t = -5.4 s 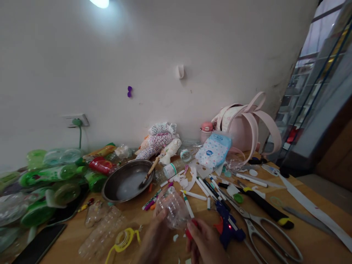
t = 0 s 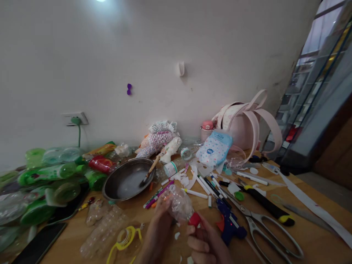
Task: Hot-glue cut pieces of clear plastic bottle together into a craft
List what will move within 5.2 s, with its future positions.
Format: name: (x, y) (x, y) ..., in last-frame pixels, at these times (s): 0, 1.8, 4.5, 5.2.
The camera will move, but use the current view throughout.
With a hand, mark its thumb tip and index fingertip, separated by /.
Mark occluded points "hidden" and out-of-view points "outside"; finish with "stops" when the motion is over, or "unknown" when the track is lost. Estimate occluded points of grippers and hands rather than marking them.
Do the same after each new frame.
clear plastic bottle with red cap: (183, 208) (178, 208) (187, 244) (183, 211)
left hand: (170, 199)/(175, 192) (168, 205)/(174, 190) (173, 236)/(168, 213) (177, 206)/(174, 189)
right hand: (199, 215)/(194, 233) (194, 217)/(188, 238) (201, 228)/(201, 242) (184, 234)/(188, 238)

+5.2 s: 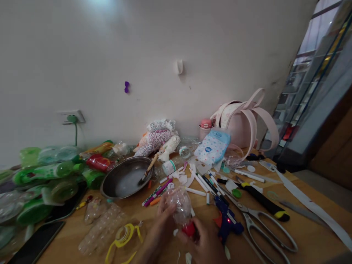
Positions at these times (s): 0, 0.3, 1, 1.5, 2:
clear plastic bottle with red cap: (181, 209) (172, 200) (169, 194) (165, 194) (170, 195)
blue hot glue gun: (227, 219) (226, 215) (222, 223) (220, 212) (224, 213)
left hand: (175, 204)/(172, 187) (168, 198)/(163, 183) (165, 198)/(162, 184) (157, 194)/(159, 192) (163, 207)/(163, 187)
right hand: (182, 231)/(186, 235) (220, 228)/(215, 223) (220, 235)/(225, 234) (212, 228)/(215, 226) (207, 222)/(214, 227)

